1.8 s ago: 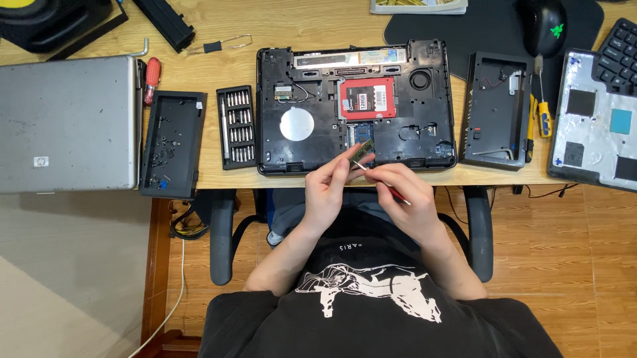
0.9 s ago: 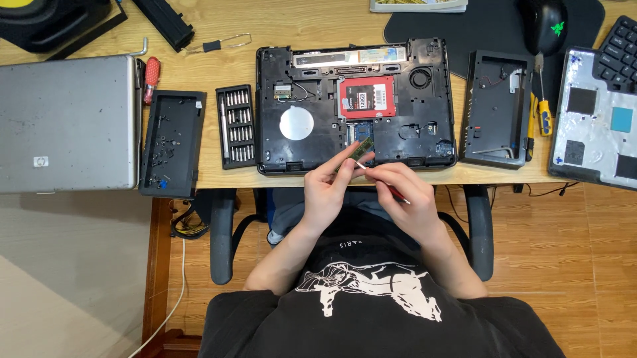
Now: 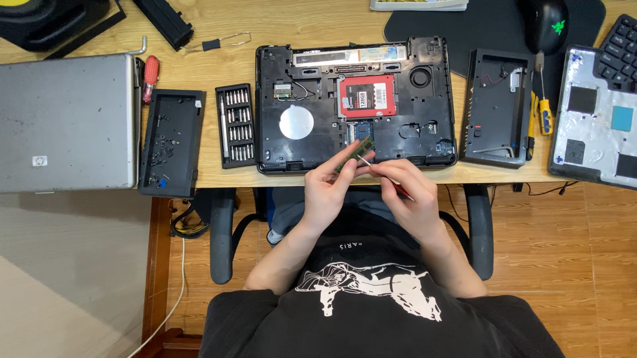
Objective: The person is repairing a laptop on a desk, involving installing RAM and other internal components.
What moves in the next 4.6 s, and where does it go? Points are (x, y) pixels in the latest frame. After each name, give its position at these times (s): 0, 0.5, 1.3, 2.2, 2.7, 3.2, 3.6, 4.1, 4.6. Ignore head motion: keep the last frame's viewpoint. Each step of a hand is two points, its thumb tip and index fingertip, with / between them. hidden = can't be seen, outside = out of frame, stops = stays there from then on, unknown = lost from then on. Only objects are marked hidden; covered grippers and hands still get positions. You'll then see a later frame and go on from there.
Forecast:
right hand: (381, 179)/(375, 168) (380, 178)/(375, 167) (388, 176)/(389, 164) stops

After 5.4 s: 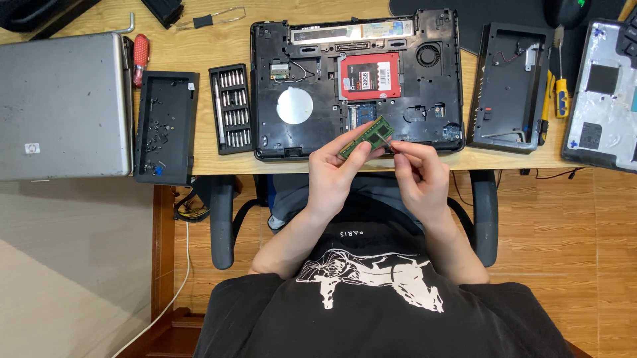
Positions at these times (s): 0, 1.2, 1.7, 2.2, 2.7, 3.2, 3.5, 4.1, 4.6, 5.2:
small red-handled screwdriver: (397, 152) (396, 154) (395, 153) (400, 153) (409, 153) (386, 157) (390, 157) (388, 164) (394, 169) (395, 168)
left hand: (366, 145)/(372, 123) (365, 144)/(372, 122) (364, 144)/(371, 121) (362, 147)/(364, 138) (356, 145)/(350, 125) (351, 140)/(356, 122) (358, 142)/(361, 122) (360, 143)/(367, 124) (368, 145)/(375, 131) (365, 142)/(375, 130)
right hand: (399, 154)/(398, 143) (400, 155)/(400, 144) (396, 156)/(397, 144) (403, 156)/(398, 145) (398, 152)/(394, 146) (381, 158)/(379, 142) (385, 157)/(385, 138) (380, 159)/(383, 147) stops

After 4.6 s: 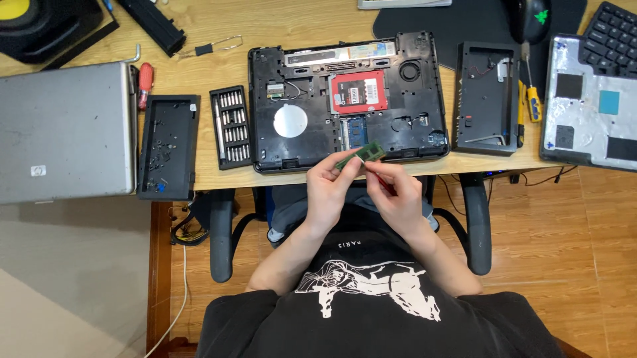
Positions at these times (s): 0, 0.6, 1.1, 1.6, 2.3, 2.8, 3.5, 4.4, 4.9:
green RAM stick: (360, 156) (362, 155) (351, 150) stops
left hand: (355, 161)/(361, 149) (352, 158)/(361, 148) (346, 154)/(356, 143) (345, 155)/(350, 141) stops

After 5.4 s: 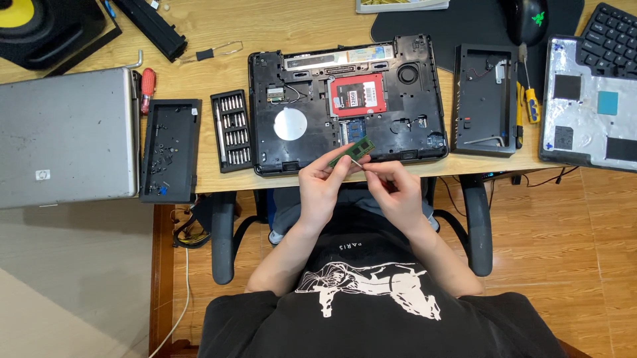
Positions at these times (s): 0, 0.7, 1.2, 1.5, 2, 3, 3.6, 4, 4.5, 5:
green RAM stick: (350, 153) (351, 155) (361, 174) (368, 170) (366, 175) (370, 168) (380, 179) (367, 178) (376, 182) (373, 183)
small red-handled screwdriver: (376, 177) (383, 173) (392, 162) (401, 168) (390, 171) (404, 161) (398, 166) (392, 164) (391, 168) (391, 169)
left hand: (346, 158)/(354, 143) (344, 158)/(353, 144) (361, 175)/(359, 168) (364, 176)/(363, 170) (362, 178)/(362, 169) (366, 179)/(365, 159) (371, 183)/(369, 177) (354, 169)/(355, 164) (371, 184)/(368, 177) (371, 185)/(366, 172)
right hand: (369, 174)/(371, 166) (374, 171)/(375, 164) (386, 172)/(377, 164) (385, 171)/(387, 166) (373, 180)/(376, 175) (387, 173)/(388, 165) (390, 182)/(387, 176) (385, 178)/(385, 173) (385, 186)/(382, 179) (386, 185)/(383, 179)

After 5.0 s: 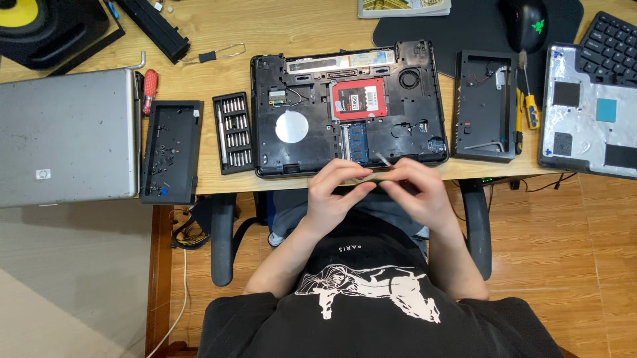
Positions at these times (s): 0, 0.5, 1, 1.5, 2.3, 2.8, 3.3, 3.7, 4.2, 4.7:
green RAM stick: (373, 181) (411, 176) (381, 189) (389, 181) (381, 177) (375, 167) (380, 158) (390, 148) (348, 142) (355, 148)
small red-handled screwdriver: (391, 167) (434, 159) (399, 173) (407, 165) (527, 100) (518, 105) stops
left hand: (371, 183)/(366, 170) (374, 183)/(371, 172) (381, 199)/(374, 177) (382, 191)/(384, 177) (371, 181)/(377, 179) (364, 176)/(366, 163) (344, 162)/(354, 156) (340, 158)/(342, 138) (336, 161)/(337, 153) (292, 140)/(296, 129)
right hand: (386, 183)/(383, 177) (425, 174)/(424, 173) (395, 194)/(394, 186) (407, 176)/(403, 172) (516, 116)/(516, 105) (376, 190)/(382, 144) (390, 161)/(393, 142) (404, 149)/(409, 139) (351, 164)/(360, 121) (365, 166)/(355, 138)

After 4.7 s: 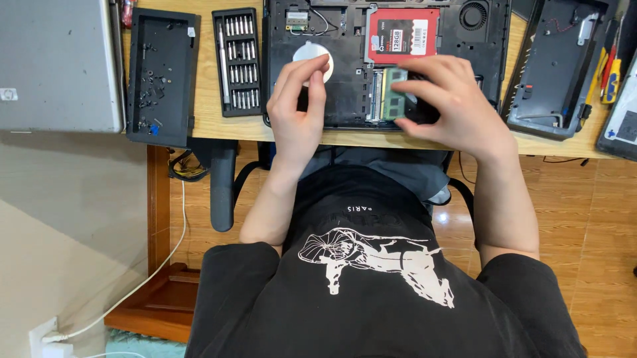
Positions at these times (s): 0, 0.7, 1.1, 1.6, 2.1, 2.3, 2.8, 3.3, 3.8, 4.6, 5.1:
green RAM stick: (394, 94) (385, 94) (382, 95) (383, 96) (382, 97) (381, 97) (380, 91) (379, 93) (378, 93) (378, 99) (383, 99)
left hand: (318, 74)/(325, 59) (333, 80)/(337, 64) (334, 81)/(339, 66) (336, 83)/(340, 68) (338, 84)/(343, 69) (341, 88)/(349, 71) (370, 107)/(391, 100) (364, 106)/(387, 102) (370, 108)/(388, 104) (358, 96)/(389, 86) (358, 143)/(359, 75)
right hand: (402, 119)/(398, 82) (390, 122)/(385, 90) (389, 121)/(385, 90) (390, 122)/(384, 90) (389, 124)/(384, 80) (389, 125)/(389, 64) (388, 126)/(396, 56) (385, 129)/(394, 62) (383, 133)/(392, 68) (408, 94)/(405, 63) (394, 127)/(396, 69)

